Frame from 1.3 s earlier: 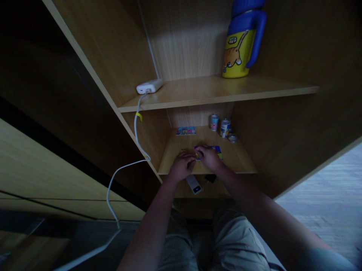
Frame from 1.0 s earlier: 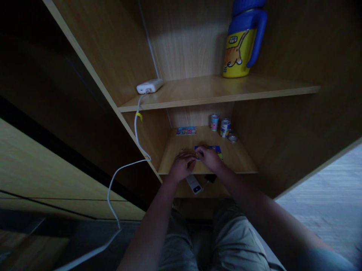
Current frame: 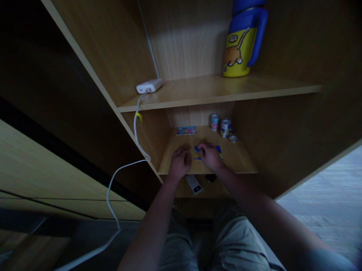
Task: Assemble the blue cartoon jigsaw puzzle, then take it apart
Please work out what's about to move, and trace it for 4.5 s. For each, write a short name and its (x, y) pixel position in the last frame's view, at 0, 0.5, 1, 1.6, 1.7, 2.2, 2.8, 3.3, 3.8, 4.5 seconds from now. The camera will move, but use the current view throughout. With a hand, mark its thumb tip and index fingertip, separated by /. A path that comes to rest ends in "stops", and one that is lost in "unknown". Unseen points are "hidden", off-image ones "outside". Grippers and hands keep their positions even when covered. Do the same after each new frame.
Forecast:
small jigsaw piece: hidden hidden hidden (190, 156) (191, 156) (190, 156) (197, 159) stops
left hand: (189, 158)/(191, 153) (184, 153)/(184, 149) (186, 154)/(187, 155) (191, 158)/(190, 154) (192, 158)/(190, 154) (191, 158)/(189, 154) (196, 162)/(199, 162) stops
right hand: (200, 150)/(197, 150) (204, 147)/(201, 147) (202, 148)/(198, 148) (193, 156)/(190, 156) (193, 156)/(190, 156) (193, 158)/(193, 159) (201, 148)/(200, 148) (201, 152)/(200, 154) stops

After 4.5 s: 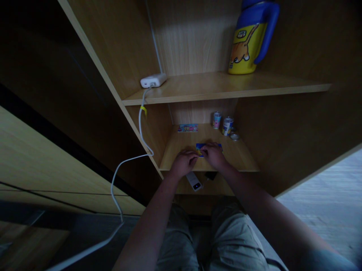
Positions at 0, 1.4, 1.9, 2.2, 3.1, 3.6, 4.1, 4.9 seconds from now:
dark blue cartoon jigsaw puzzle: (206, 148) (209, 153) (190, 149) (183, 146) (180, 138) (180, 137) (180, 137) (180, 133)
light blue cartoon jigsaw puzzle: (187, 128) (187, 128) (187, 128) (187, 128) (193, 128) (205, 133) (204, 136) (205, 140)
left hand: (197, 159)/(201, 159) (196, 163)/(191, 153) (187, 204)/(191, 193) (195, 159)/(192, 148) (190, 143)/(185, 138) (186, 141)/(184, 138) (185, 141)/(184, 139) (188, 140)/(185, 136)
right hand: (202, 150)/(201, 152) (212, 161)/(207, 154) (188, 161)/(187, 151) (190, 147)/(189, 140) (194, 135)/(197, 133) (206, 143)/(208, 140) (207, 143)/(207, 140) (209, 143)/(210, 143)

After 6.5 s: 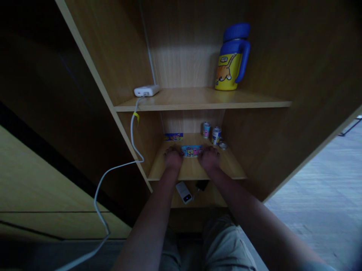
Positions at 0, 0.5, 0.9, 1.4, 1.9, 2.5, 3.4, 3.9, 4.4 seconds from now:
left hand: (178, 153)/(176, 153) (177, 154)/(180, 152) (177, 152)/(179, 150) (179, 151)/(180, 150) (178, 151)/(178, 148) (179, 152)/(180, 148) (181, 152)/(181, 151) (183, 150)/(183, 147) (187, 148)/(185, 147)
right hand: (201, 153)/(206, 151) (200, 153)/(203, 152) (200, 154)/(202, 153) (199, 154)/(201, 153) (197, 155)/(197, 153) (195, 157)/(192, 156) (194, 157)/(191, 157) (193, 154)/(195, 148) (190, 150)/(190, 145)

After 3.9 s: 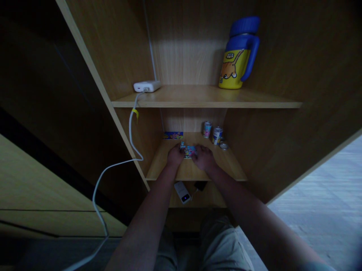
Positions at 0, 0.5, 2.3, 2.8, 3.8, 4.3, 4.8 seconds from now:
light blue cartoon jigsaw puzzle: (188, 151) (188, 147) (190, 150) (189, 150) (191, 151) (195, 147) (195, 145)
left hand: (183, 149)/(183, 146) (187, 147)/(185, 146) (188, 146)/(186, 147) (187, 146)/(187, 147) (190, 146)/(190, 148) (196, 151)/(193, 149) unknown
right hand: (193, 154)/(195, 148) (190, 149)/(190, 144) (188, 155)/(187, 147) (189, 155)/(186, 145) (190, 153)/(186, 146) (195, 148)/(194, 146) (196, 143)/(195, 143)

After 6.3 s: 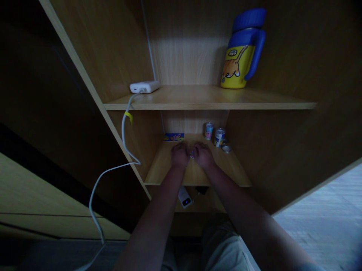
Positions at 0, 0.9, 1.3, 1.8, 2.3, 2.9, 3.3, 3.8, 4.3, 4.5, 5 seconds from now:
light blue cartoon jigsaw puzzle: (192, 154) (189, 156) (187, 159) (186, 160) (188, 157) (192, 153) (193, 151) (195, 149) (197, 148) stops
left hand: (187, 149)/(187, 147) (185, 150)/(188, 147) (183, 143)/(189, 146) (180, 140)/(188, 146) (187, 143)/(192, 149) (190, 146)/(192, 150) (190, 147)/(192, 151) (191, 147)/(192, 152) (192, 148)/(192, 154) (192, 150)/(192, 155) (192, 152)/(191, 156)
right hand: (194, 149)/(192, 150) (189, 152)/(189, 147) (183, 163)/(181, 152) (179, 166)/(180, 156) (186, 158)/(184, 153) (191, 153)/(189, 151) (193, 148)/(192, 150) (194, 146)/(194, 148) stops

